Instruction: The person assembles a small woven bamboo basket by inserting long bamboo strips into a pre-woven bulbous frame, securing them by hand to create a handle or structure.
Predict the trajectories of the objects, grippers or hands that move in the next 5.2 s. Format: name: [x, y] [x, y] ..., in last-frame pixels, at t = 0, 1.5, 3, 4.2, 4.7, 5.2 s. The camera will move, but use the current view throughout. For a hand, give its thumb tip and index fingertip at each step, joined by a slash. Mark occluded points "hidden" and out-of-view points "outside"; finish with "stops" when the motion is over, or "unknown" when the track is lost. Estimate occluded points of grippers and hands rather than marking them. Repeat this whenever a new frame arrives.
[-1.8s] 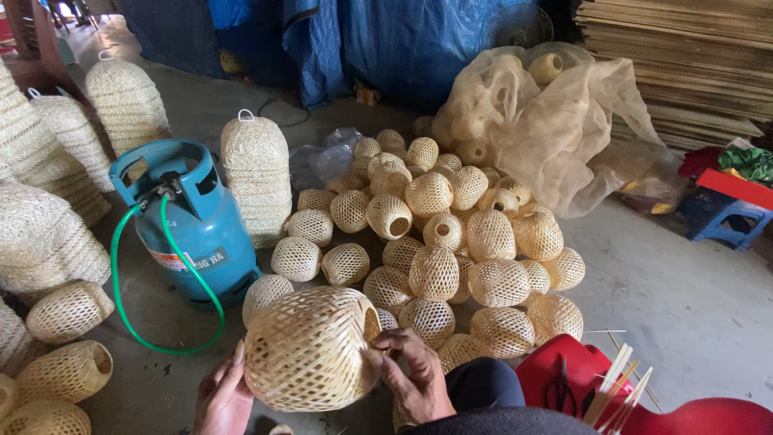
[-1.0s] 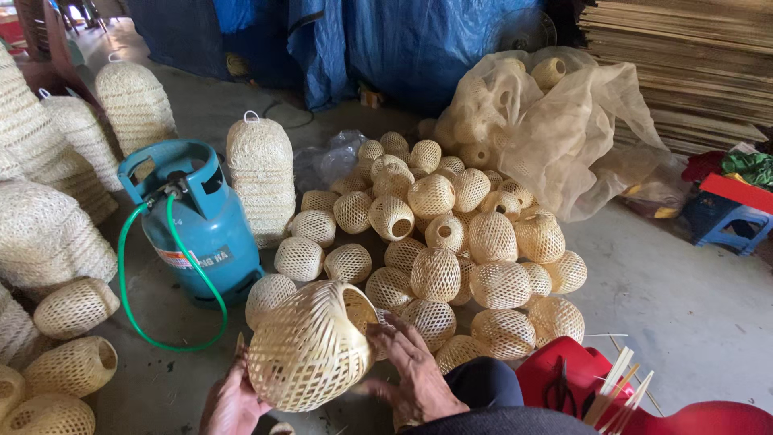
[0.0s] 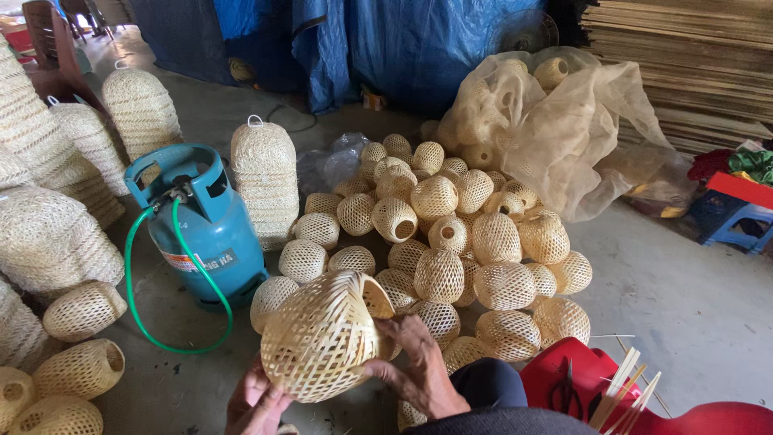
left hand: [277, 386]/[277, 350] [257, 379]/[265, 344] [253, 376]/[275, 345] [246, 375]/[274, 354] stops
right hand: [361, 374]/[370, 322] [352, 361]/[351, 325] [349, 373]/[362, 312] [365, 378]/[366, 323] [359, 380]/[367, 318] [365, 370]/[370, 313]

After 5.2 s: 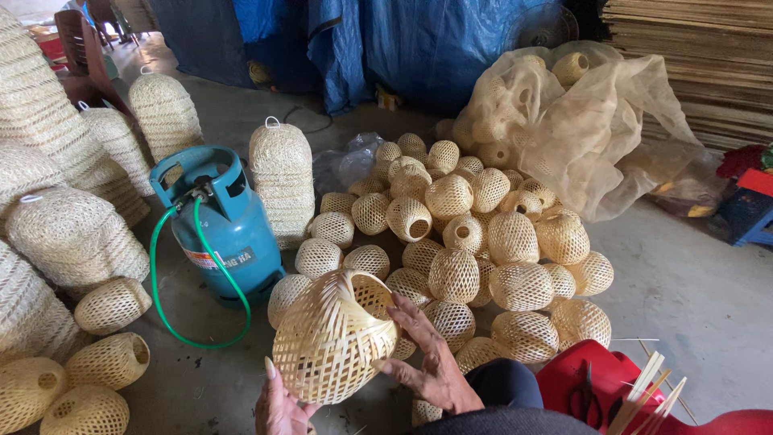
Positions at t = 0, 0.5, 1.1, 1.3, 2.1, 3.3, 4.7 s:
woven bamboo basket: [335, 337] [330, 333] [327, 330] [324, 330] [322, 329] [334, 336] [335, 362]
left hand: [266, 368]/[290, 355] [269, 370]/[279, 355] [246, 355]/[272, 328] [240, 347]/[264, 326] [262, 318]/[256, 287] [275, 325]/[271, 292] [271, 368]/[291, 351]
right hand: [379, 365]/[384, 310] [378, 369]/[387, 316] [374, 396]/[386, 341] [371, 391]/[384, 342] [361, 389]/[368, 351] [405, 335]/[393, 341] [380, 422]/[399, 314]

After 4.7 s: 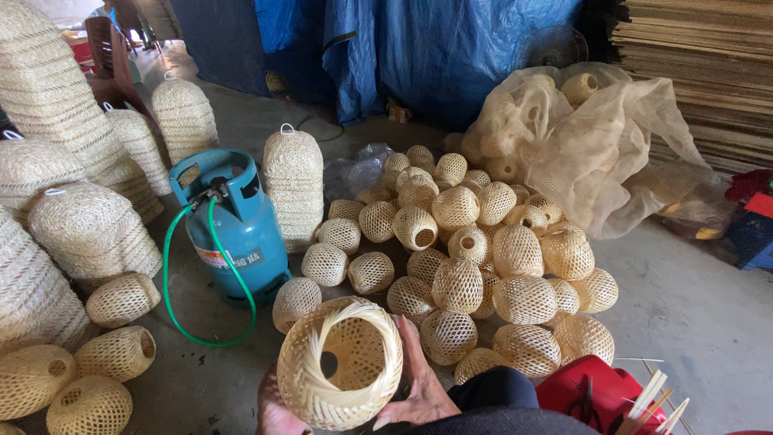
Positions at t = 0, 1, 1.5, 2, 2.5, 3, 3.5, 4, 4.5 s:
left hand: [275, 366]/[295, 351] [251, 350]/[276, 320] [258, 351]/[276, 322] [290, 362]/[277, 332] [293, 368]/[305, 347] [303, 380]/[318, 356] [310, 387]/[327, 362] [305, 381]/[338, 362] [315, 375]/[346, 362]
right hand: [383, 422]/[404, 318] [381, 389]/[375, 387] [381, 402]/[374, 386] [381, 399]/[371, 390] [400, 391]/[391, 382] [414, 351]/[400, 336] [402, 336]/[391, 320] [392, 326]/[380, 312] [369, 399]/[395, 306]

